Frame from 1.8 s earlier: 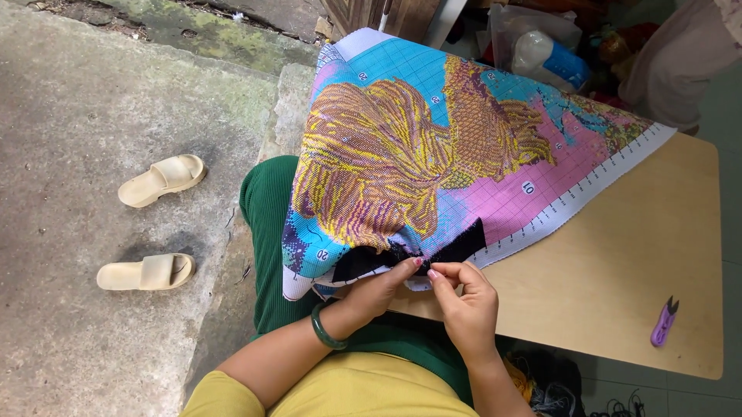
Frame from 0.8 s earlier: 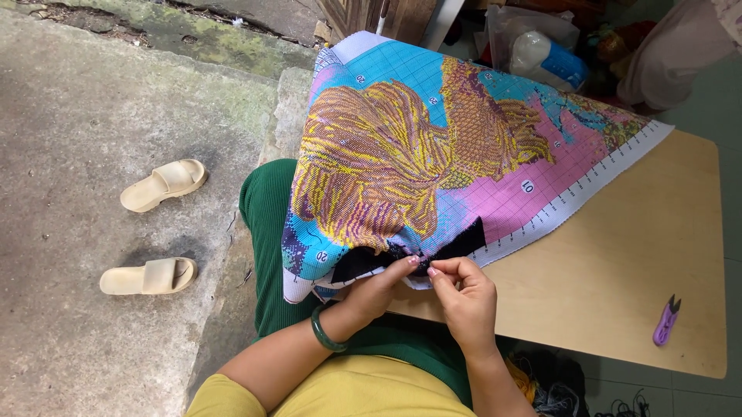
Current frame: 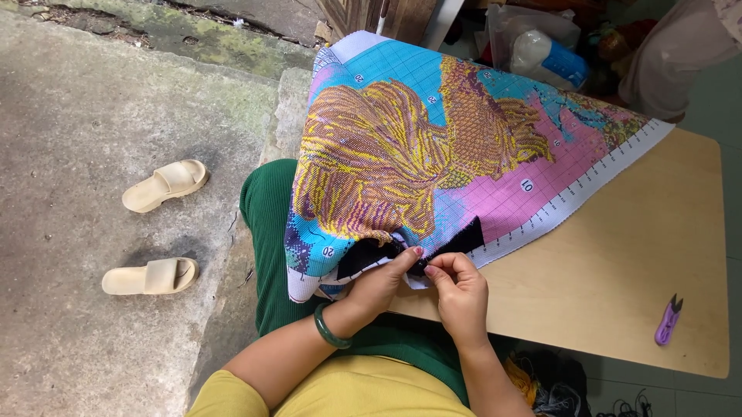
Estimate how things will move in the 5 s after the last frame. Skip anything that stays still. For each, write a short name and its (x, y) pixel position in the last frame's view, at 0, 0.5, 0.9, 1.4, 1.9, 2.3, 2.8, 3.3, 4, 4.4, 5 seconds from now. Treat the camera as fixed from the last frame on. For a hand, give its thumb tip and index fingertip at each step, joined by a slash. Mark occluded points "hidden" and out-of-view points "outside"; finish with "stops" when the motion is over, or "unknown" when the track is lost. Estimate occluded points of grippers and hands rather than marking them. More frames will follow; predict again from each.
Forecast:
needle with black thread: (423, 265) (416, 255) (469, 259) (428, 266) (425, 265) (422, 266) (421, 265) (419, 259) (467, 250) (465, 257) (453, 255)
left hand: (419, 247)/(420, 243) (413, 261)/(426, 253) (417, 262)/(424, 257) (417, 260)/(422, 253) (418, 261)/(423, 255) (418, 253)/(424, 252) (415, 253)/(423, 252) (427, 252)/(428, 245) (417, 257)/(420, 252) (418, 258)/(423, 247) (382, 341)/(391, 321)
right hand: (429, 267)/(428, 268) (428, 256)/(419, 252) (475, 257)/(474, 263) (431, 277)/(432, 269) (431, 271)/(431, 264) (428, 267)/(428, 270) (426, 266)/(427, 269) (425, 259)/(423, 265) (477, 255)/(466, 247) (476, 263)/(470, 258) (459, 260)/(455, 253)

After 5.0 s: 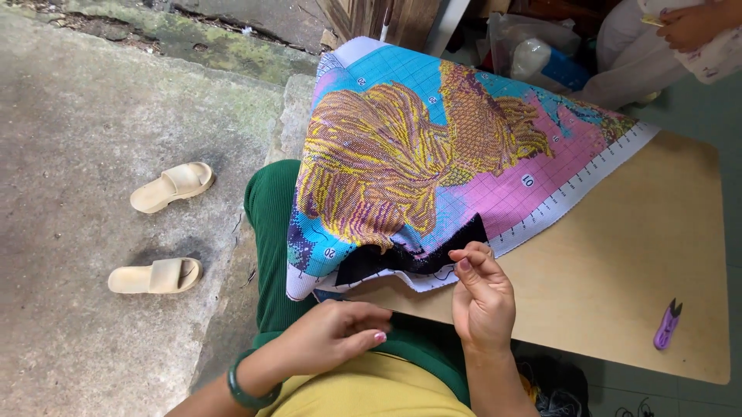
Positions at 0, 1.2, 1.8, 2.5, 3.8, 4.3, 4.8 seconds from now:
needle with black thread: (457, 257) (411, 229) (410, 229) (421, 233) (433, 248) (437, 255) (437, 255)
left hand: (385, 340)/(395, 321) (411, 235)/(406, 238) (404, 228)/(397, 232) (422, 251)/(416, 246) (427, 263)/(420, 244) (437, 260)/(442, 241) (437, 256)/(434, 259)
right hand: (462, 262)/(458, 254) (418, 228)/(410, 225) (418, 232)/(419, 226) (426, 234)/(427, 230) (439, 255)/(436, 239) (443, 267)/(442, 250) (442, 267)/(444, 253)

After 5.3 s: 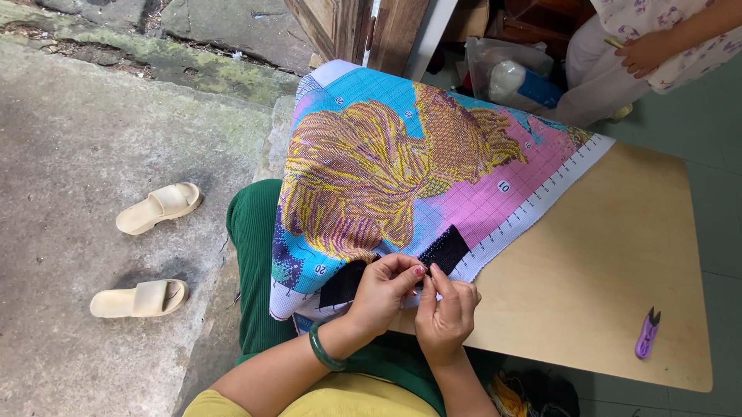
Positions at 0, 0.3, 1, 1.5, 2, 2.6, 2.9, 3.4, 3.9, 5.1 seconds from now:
left hand: (422, 269)/(422, 270) (419, 266)/(418, 269) (417, 269)/(416, 271) (417, 271)/(417, 273) (419, 266)/(419, 267) (420, 270)/(419, 273) (420, 272)/(419, 275) (422, 275)/(421, 277) (420, 276)/(421, 277) (405, 251)/(421, 268)
right hand: (429, 277)/(437, 269) (420, 285)/(426, 276) (436, 285)/(439, 284) (427, 283)/(426, 277) (425, 277)/(422, 276) (423, 281)/(420, 281) (422, 283)/(420, 282) (425, 287)/(425, 284) (426, 287)/(424, 284) (421, 278)/(423, 278)

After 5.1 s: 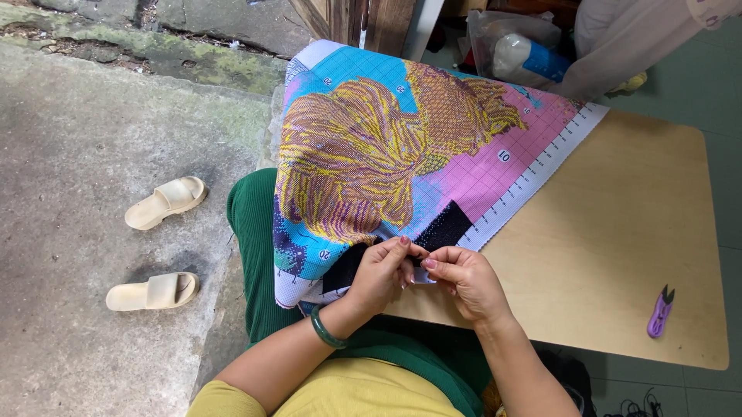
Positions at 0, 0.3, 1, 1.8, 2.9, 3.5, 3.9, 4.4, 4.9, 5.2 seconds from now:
needle with black thread: (421, 261) (418, 261) (411, 270) (405, 274) (415, 252) stops
left hand: (406, 234)/(424, 250) (404, 235)/(424, 245) (404, 277)/(399, 280) (401, 274)/(401, 276) (410, 262)/(402, 266) (390, 250)/(387, 257) (379, 267)/(381, 272) (402, 262)/(405, 245) (387, 251)/(394, 251) (397, 253)/(401, 254)
right hand: (423, 260)/(425, 261) (421, 263)/(422, 263) (418, 272)/(418, 268) (409, 279)/(411, 272) (422, 254)/(418, 253) (419, 254)/(416, 251) (417, 255)/(415, 244) (415, 252)/(416, 243) (415, 251)/(417, 248) (419, 255)/(420, 254)

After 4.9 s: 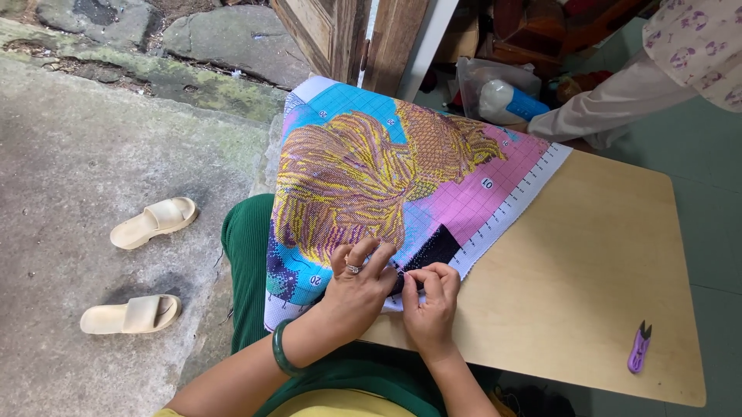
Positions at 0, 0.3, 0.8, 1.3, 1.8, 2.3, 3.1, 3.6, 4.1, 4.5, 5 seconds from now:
left hand: (381, 276)/(388, 276) (391, 278)/(394, 279) (400, 270)/(397, 282) (399, 273)/(396, 284) (401, 283)/(404, 288) (390, 302)/(394, 310) (370, 294)/(388, 295) (395, 264)/(398, 261) (387, 275)/(394, 270) (387, 267)/(396, 259) (402, 285)/(413, 284)
right hand: (409, 276)/(410, 273) (412, 281)/(414, 280) (413, 277)/(412, 273) (414, 277)/(410, 274) (412, 275)/(417, 270) (416, 274)/(422, 269) (422, 270)/(433, 265) (418, 274)/(426, 269) (414, 277)/(421, 271) (412, 277)/(418, 270) (410, 277)/(414, 270)

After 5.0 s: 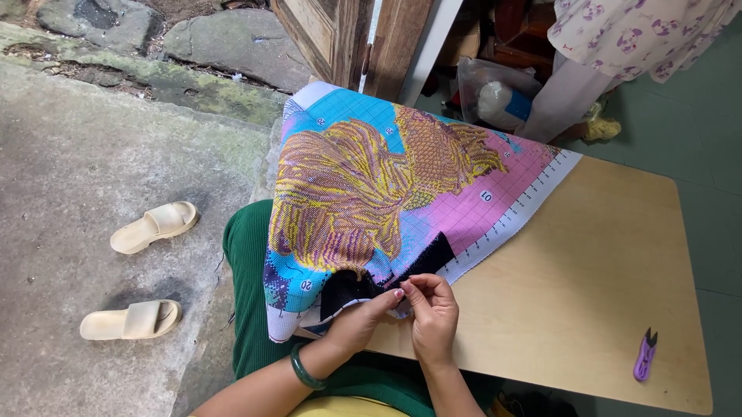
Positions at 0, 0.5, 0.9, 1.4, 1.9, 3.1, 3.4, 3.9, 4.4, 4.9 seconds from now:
needle with black thread: (401, 284) (401, 284) (400, 284) (401, 283) (411, 281) (414, 273) (419, 267) (428, 270) (432, 270) (432, 266)
left hand: (399, 293)/(409, 292) (394, 291)/(402, 291) (395, 291)/(402, 291) (396, 292)/(405, 293) (393, 288)/(396, 284) (395, 279)/(392, 281) (397, 281)/(392, 280) (396, 279)/(391, 281) (396, 282)/(391, 284) (396, 272)/(391, 279)
right hand: (406, 285)/(411, 279) (406, 287)/(411, 280) (406, 287)/(409, 280) (406, 286)/(410, 280) (416, 285)/(426, 280) (418, 274)/(415, 270) (423, 268)/(424, 264) (434, 267)/(433, 260) (440, 266)/(439, 257) (438, 264)/(439, 257)

